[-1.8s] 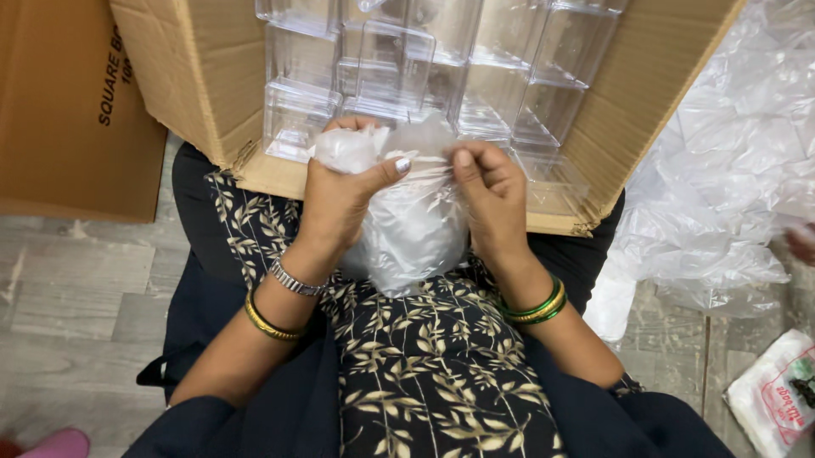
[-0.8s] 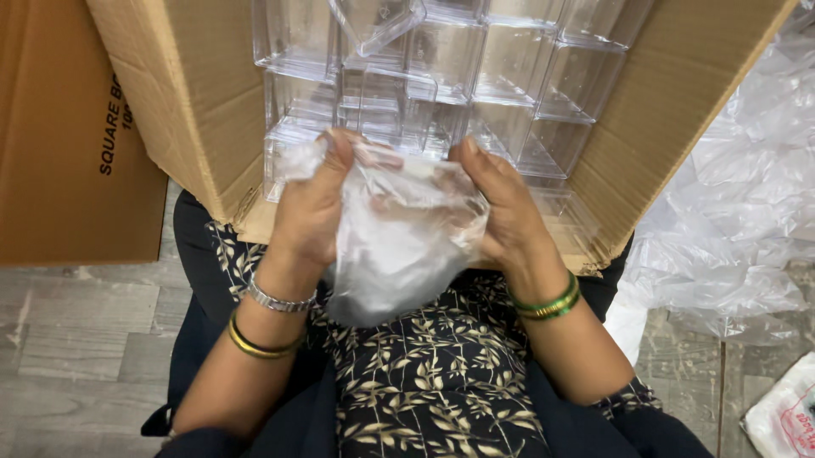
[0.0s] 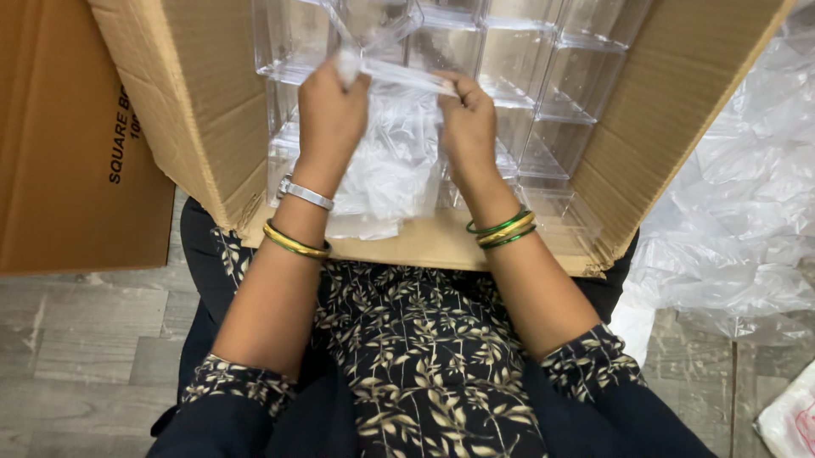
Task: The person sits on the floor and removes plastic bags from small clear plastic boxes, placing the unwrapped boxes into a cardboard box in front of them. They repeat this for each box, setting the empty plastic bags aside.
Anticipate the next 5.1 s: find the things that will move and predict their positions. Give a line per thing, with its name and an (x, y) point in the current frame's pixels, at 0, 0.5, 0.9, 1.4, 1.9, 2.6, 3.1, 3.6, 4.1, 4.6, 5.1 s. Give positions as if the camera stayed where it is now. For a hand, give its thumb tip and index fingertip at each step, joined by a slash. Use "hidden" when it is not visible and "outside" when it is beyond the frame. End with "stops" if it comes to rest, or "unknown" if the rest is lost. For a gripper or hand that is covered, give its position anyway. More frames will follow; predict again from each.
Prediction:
bunch of plastic bags: (372, 178) (400, 255) (423, 299) (429, 270) (403, 282) (399, 306) (390, 302) (362, 255) (368, 274) (365, 266) (364, 278)
clear plastic bag: (401, 134) (479, 236) (536, 363) (766, 188) hidden hidden hidden hidden hidden hidden hidden
clear plastic bag: hidden hidden hidden hidden hidden (421, 298) (414, 279) (394, 214) (393, 242) (368, 211) (380, 140)
left hand: (368, 72)/(357, 71) (429, 166)/(435, 167) (487, 233)/(484, 234) (415, 196)/(450, 179) (414, 220)/(406, 184) (406, 250)/(390, 238) (362, 214)/(374, 228) (345, 178)/(329, 166) (356, 183)/(364, 202) (351, 175)/(358, 170) (365, 184)/(357, 168)
right hand: (440, 98)/(432, 76) (524, 171)/(483, 150) (570, 296)/(538, 296) (805, 213)/outside (773, 147)/(775, 155) (434, 245)/(438, 235) (437, 224)/(432, 236) (406, 166)/(400, 142) (455, 188)/(448, 161) (411, 199)/(402, 170) (425, 149)/(415, 159)

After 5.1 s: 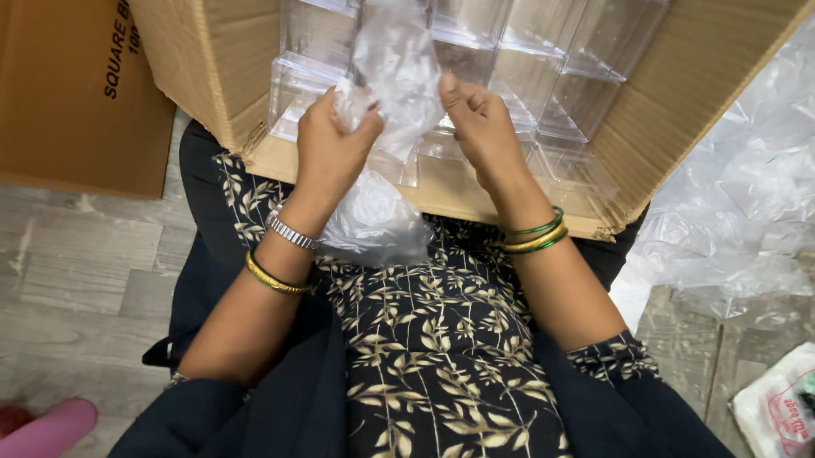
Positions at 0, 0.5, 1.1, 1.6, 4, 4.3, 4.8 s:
bunch of plastic bags: (369, 216) (361, 183) (348, 229) (297, 214) (329, 92) (342, 140) (333, 152)
clear plastic bag: (397, 70) (432, 57) (455, 106) (339, 89) hidden hidden hidden
clear plastic box: hidden hidden hidden hidden hidden (384, 17) (329, 75)
left hand: (378, 115)/(371, 98) (363, 70)/(359, 61) (405, 152)/(417, 121) (292, 87)/(286, 86) outside (383, 89)/(373, 61) (381, 125)/(382, 87)
right hand: (444, 84)/(431, 98) (467, 95)/(461, 81) (500, 120)/(491, 112) (378, 107)/(372, 96) (471, 121)/(475, 83) (490, 107)/(471, 87) (532, 111)/(527, 93)

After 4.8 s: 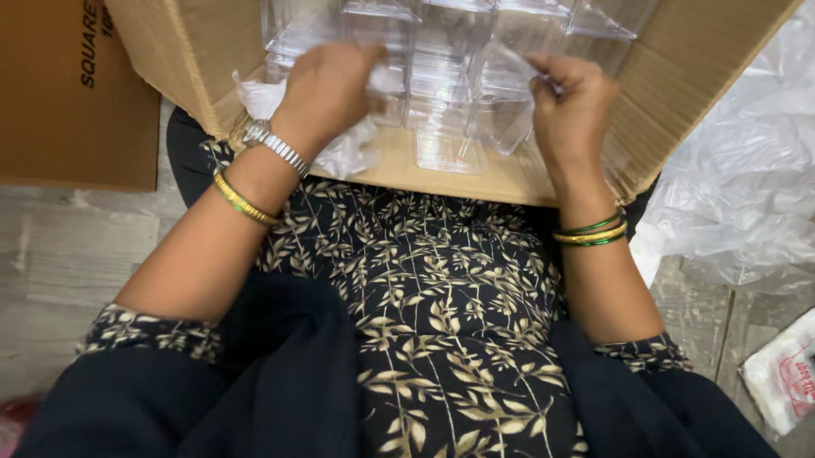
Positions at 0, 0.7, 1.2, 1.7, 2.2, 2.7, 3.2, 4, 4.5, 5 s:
bunch of plastic bags: (329, 134) (377, 241) (359, 245) (387, 234) (397, 255) (399, 253) (403, 205) (411, 242) (447, 227) (437, 187)
clear plastic bag: hidden hidden hidden hidden hidden hidden hidden (452, 245) (477, 230) (469, 149)
clear plastic box: (318, 51) (419, 153) (358, 147) (388, 134) (431, 156) (433, 154) (446, 128) (457, 108) (457, 108) hidden
clear plastic lid: (507, 95) (453, 142) (435, 145) (444, 171) (469, 154) (460, 160) (463, 124) hidden hidden hidden
left hand: (377, 102)/(375, 61) (388, 101)/(433, 133) (351, 125)/(381, 106) (378, 119)/(412, 112) (435, 151)/(433, 114) (437, 155)/(435, 107) (400, 122)/(386, 67) (428, 154)/(418, 134) (438, 109)/(453, 119) (450, 94)/(433, 85)
right hand: (536, 79)/(530, 59) (454, 102)/(453, 81) (458, 167)/(470, 121) (439, 232)/(457, 139) (451, 199)/(487, 91) (449, 214)/(471, 105) (430, 138)/(478, 64) (490, 156)/(494, 143) (594, 123)/(593, 115) (525, 104)/(515, 73)

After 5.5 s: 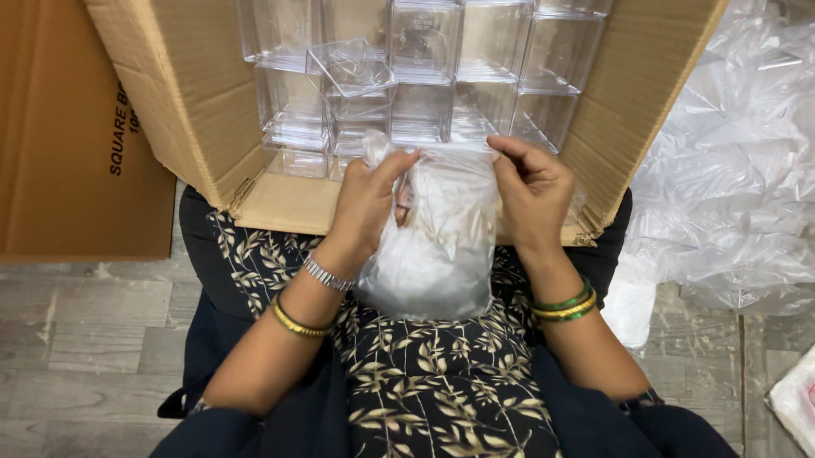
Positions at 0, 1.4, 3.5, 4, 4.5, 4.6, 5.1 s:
bunch of plastic bags: (414, 254) (409, 226) hidden hidden hidden (256, 113) (292, 205)
clear plastic bag: (443, 223) (814, 200) hidden hidden hidden hidden hidden
clear plastic box: hidden hidden outside outside (452, 82) (418, 152) (418, 155)
left hand: (413, 155)/(423, 168) (434, 160)/(439, 152) unknown
right hand: (500, 154)/(493, 134) (772, 197)/(805, 205) outside outside (433, 110)/(473, 28) (414, 164)/(445, 115) outside

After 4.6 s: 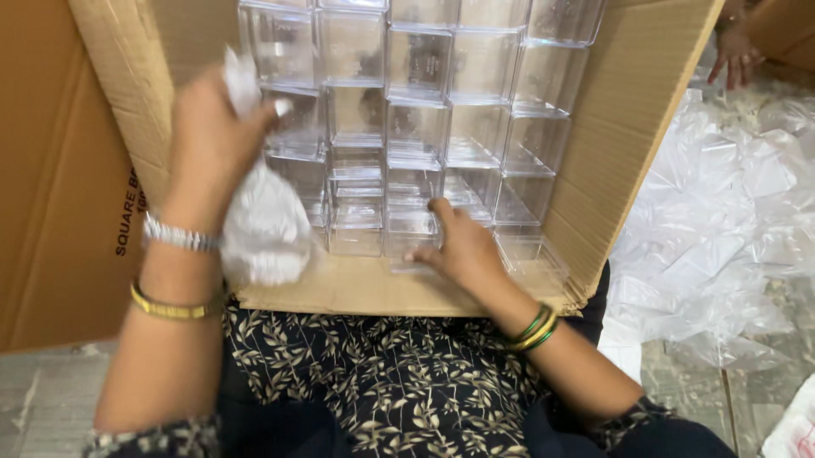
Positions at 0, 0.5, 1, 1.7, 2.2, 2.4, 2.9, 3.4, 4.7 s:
bunch of plastic bags: (264, 210) (292, 288) (297, 283) (389, 305) (397, 345) (401, 350) (395, 363) (285, 314) (284, 125)
clear plastic box: hidden (553, 17) (573, 20) (393, 220) (410, 261) (411, 265) (399, 285) (492, 199) (473, 205)
left hand: (281, 108)/(257, 93) (309, 210)/(286, 186) (314, 183)/(289, 158) (357, 231)/(389, 205) (401, 272)/(412, 245) (403, 278)/(414, 241) (390, 296)/(405, 267) (312, 222)/(269, 207) (259, 14)/(266, 15)
right hand: (410, 249)/(438, 204) (579, 4)/outside outside (425, 289)/(427, 241) (433, 322)/(462, 215) (428, 325)/(442, 229) (412, 353)/(418, 256) (465, 235)/(500, 175) (479, 219)/(509, 165)

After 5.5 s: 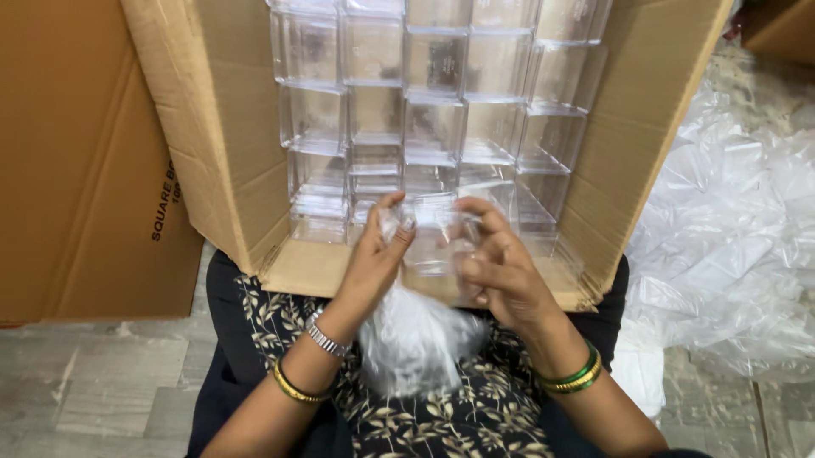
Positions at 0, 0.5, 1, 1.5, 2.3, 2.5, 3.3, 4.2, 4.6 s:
bunch of plastic bags: (410, 324) (403, 350) (403, 355) (402, 362) (403, 373) (405, 374) (402, 375) (393, 375) (392, 364)
clear plastic box: (439, 248) (442, 295) (437, 260) (425, 273) (424, 277) (428, 276) (421, 280) (422, 281) (417, 286)
left hand: (408, 221)/(416, 206) (409, 273)/(442, 243) (396, 267)/(433, 230) (423, 270)/(427, 232) (421, 280)/(420, 243) (429, 294)/(419, 240) (418, 293)/(422, 244) stops
right hand: (465, 266)/(454, 209) (470, 321)/(422, 259) (450, 280)/(465, 215) (434, 312)/(456, 216) (426, 335)/(445, 241) (428, 346)/(452, 244) (431, 345)/(443, 244) (443, 330)/(445, 237) (439, 326)/(450, 237)

